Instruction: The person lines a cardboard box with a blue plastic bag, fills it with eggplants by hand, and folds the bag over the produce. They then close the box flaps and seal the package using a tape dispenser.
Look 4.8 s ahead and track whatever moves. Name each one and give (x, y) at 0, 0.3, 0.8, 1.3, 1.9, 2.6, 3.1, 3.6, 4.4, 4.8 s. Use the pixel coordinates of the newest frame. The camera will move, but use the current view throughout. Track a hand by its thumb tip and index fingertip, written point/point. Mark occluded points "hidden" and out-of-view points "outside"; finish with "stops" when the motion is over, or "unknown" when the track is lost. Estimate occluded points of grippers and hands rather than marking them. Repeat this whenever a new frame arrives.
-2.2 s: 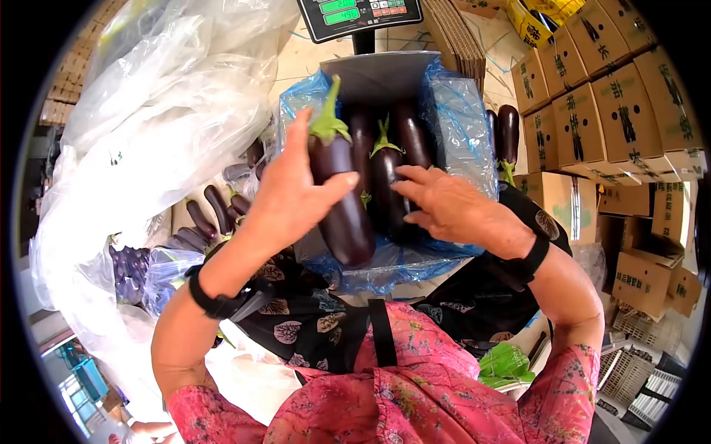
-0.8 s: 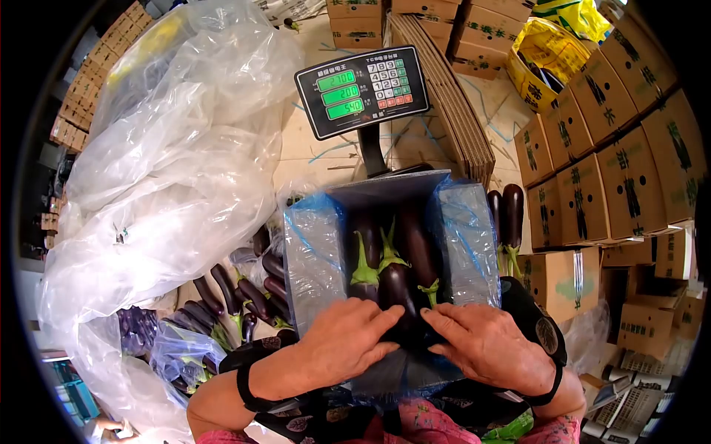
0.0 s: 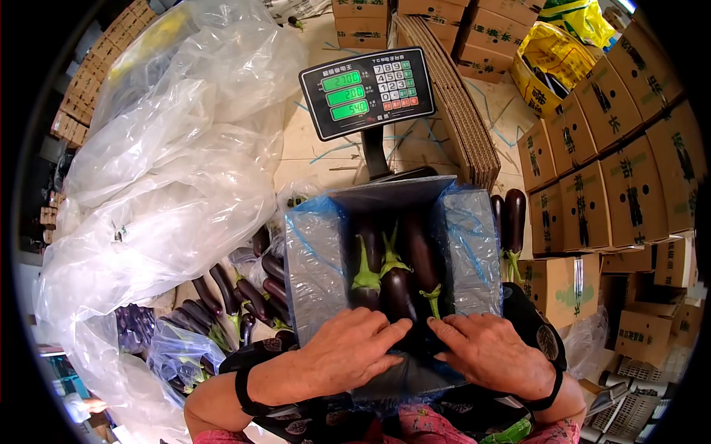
blue plastic liner bag: (464, 250) (464, 250) (464, 250) (391, 363) (406, 201) (374, 266) (398, 297) (397, 305) (392, 316) (407, 298)
left hand: (395, 362)/(408, 324) (377, 331)/(380, 293) (302, 239)/(292, 207) (323, 216)/(307, 178) (317, 198)/(317, 190) (306, 242)/(304, 237) (356, 376)/(360, 369) (333, 385)/(324, 354) (354, 402)/(380, 386) (393, 343)/(401, 323)
right hand: (443, 359)/(438, 321) (444, 353)/(440, 320) (465, 316)/(468, 291) (454, 227)/(467, 184) (473, 235)/(475, 225) (440, 305)/(437, 294) (468, 380)/(465, 370) (483, 350)/(487, 339) (468, 382)/(478, 369) (474, 314)/(469, 314)

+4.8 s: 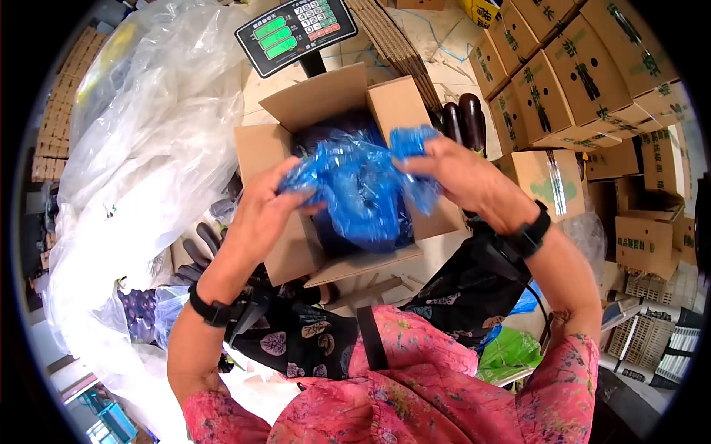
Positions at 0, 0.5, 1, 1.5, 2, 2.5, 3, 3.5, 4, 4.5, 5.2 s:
blue plastic liner bag: (359, 191) (351, 174) (353, 194) (337, 176) (339, 193) (340, 192) (338, 185) (345, 197) (349, 197) (351, 206) (316, 163)
left hand: (309, 190)/(320, 178) (357, 230)/(367, 214) (344, 201)/(366, 184) (362, 211)/(354, 205) (353, 143)/(347, 132) (316, 165)/(325, 145) (332, 135)/(334, 137) (321, 153)/(330, 137) (327, 140)/(335, 130) (308, 163)/(323, 140) (346, 215)/(332, 153)
right hand: (403, 170)/(403, 175) (354, 222)/(351, 200) (375, 254)/(359, 244) (357, 148)/(351, 145) (335, 172)/(328, 160) (339, 165)/(343, 166) (351, 210)/(345, 181) (329, 177)/(345, 173) (333, 167)/(350, 167) (330, 175)/(343, 162) (379, 228)/(374, 193)

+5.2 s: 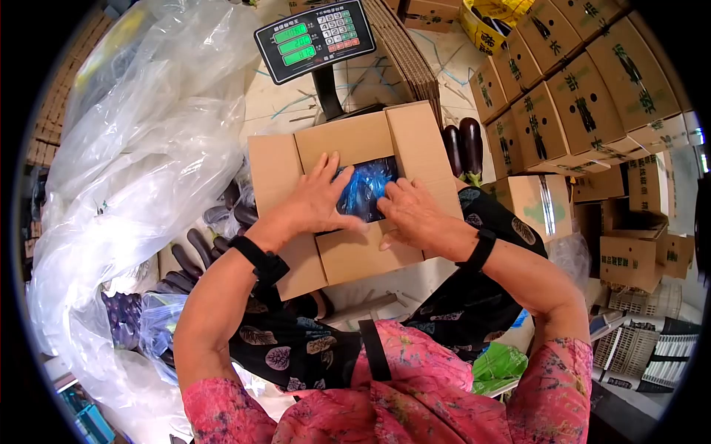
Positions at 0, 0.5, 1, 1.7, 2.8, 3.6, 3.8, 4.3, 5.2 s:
cardboard box with green print: (355, 198) (354, 199) (332, 197) (336, 165) (340, 174) (326, 186) (327, 186) (349, 185) (351, 189)
left hand: (358, 232)/(346, 169) (353, 240)/(343, 174) (264, 144)/(242, 125) (233, 135)/(269, 138) (338, 239)/(343, 155) (250, 140)/(228, 122) (283, 138)/(273, 119) (350, 161)/(331, 124) (349, 159)/(338, 122)
right hand: (390, 246)/(387, 211) (394, 258)/(405, 192) (376, 266)/(362, 211) (403, 194)/(423, 147) (385, 214)/(405, 163) (368, 227)/(367, 189) (368, 226)/(368, 189) (369, 222)/(371, 185) (412, 135)/(418, 132)

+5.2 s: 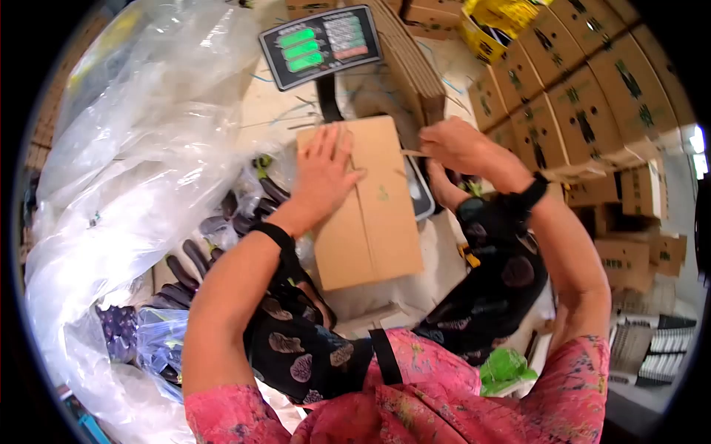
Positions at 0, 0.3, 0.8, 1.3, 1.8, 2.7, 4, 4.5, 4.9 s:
yellow tape dispenser: (470, 258) (470, 260) (470, 262) (471, 258) (495, 205) (436, 165) (383, 180) (366, 167) (371, 199)
left hand: (358, 172)/(348, 134) (357, 167)/(351, 130) (347, 144)/(346, 116) (369, 145)/(366, 117) (373, 147)/(369, 117) (379, 131)/(391, 144) (313, 163)/(328, 184) (301, 169)/(310, 173) (258, 187)/(264, 197)
right hand: (425, 149)/(430, 146) (536, 224)/(544, 223) (478, 278)/(492, 265) (468, 266)/(480, 259) (493, 210)/(496, 193) (422, 196)/(434, 136) (386, 204)/(370, 149) (351, 209)/(353, 145) (386, 214)/(362, 163)

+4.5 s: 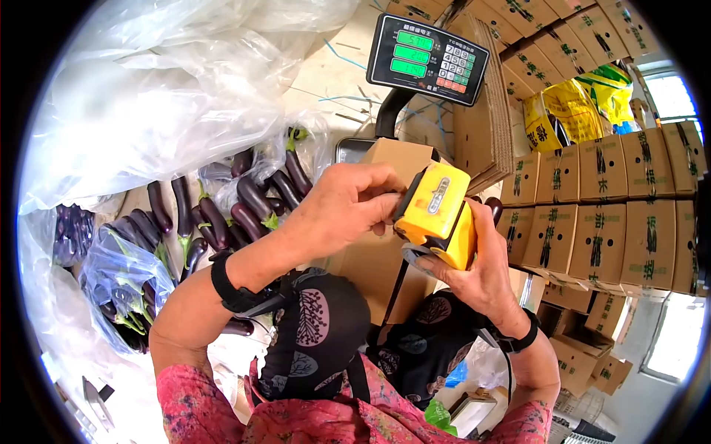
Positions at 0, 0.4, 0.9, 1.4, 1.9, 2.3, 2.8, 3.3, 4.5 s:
cardboard box with green print: (389, 250) (389, 250) (389, 250) (389, 250) (391, 226) (383, 217) (399, 219) (419, 226) (411, 228)
yellow tape dispenser: (437, 216) (418, 241) (423, 237) (417, 237) (418, 238) (420, 238) (417, 236) (418, 233) (450, 258)
left hand: (402, 200)/(402, 205) (321, 179)/(320, 191) (294, 184)/(293, 196) (314, 192)/(304, 200) (343, 206)/(335, 206) (344, 173)/(339, 166) (355, 168)/(355, 154) (430, 192)/(434, 150) (365, 179)/(369, 193)
right hand: (423, 259)/(454, 201) (437, 270)/(447, 219) (441, 263)/(449, 222) (437, 263)/(442, 222) (434, 260)/(439, 220) (436, 261)/(438, 219) (437, 264)/(440, 221) (438, 263)/(446, 225) (454, 264)/(463, 246)

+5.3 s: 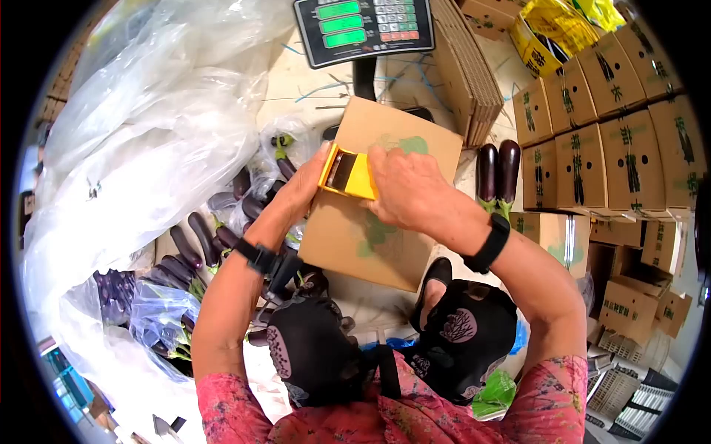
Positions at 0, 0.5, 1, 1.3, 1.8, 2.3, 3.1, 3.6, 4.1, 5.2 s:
cardboard box with green print: (378, 194) (381, 196) (411, 189) (420, 177) (406, 191) (388, 181) (387, 192) (397, 189) (396, 185) (443, 223)
yellow tape dispenser: (349, 173) (404, 192) (468, 224) (452, 223) (412, 201) (345, 174) (465, 229) (478, 247) (422, 205) (529, 170)
left hand: (335, 142)/(356, 150) (331, 153)/(331, 143) (334, 153)/(336, 157) (336, 154)/(352, 167) (332, 159)/(339, 161) (325, 156)/(337, 154) (312, 146)/(308, 151) (312, 144)/(307, 153) (310, 145)/(307, 159) (435, 254)/(459, 200)
right hand: (373, 205)/(388, 167) (432, 219)/(440, 185) (472, 240)/(482, 215) (452, 234)/(463, 213) (444, 228)/(455, 192) (377, 202)/(391, 166) (476, 248)/(492, 225) (477, 260)/(491, 243) (423, 209)/(423, 202) (537, 165)/(519, 157)

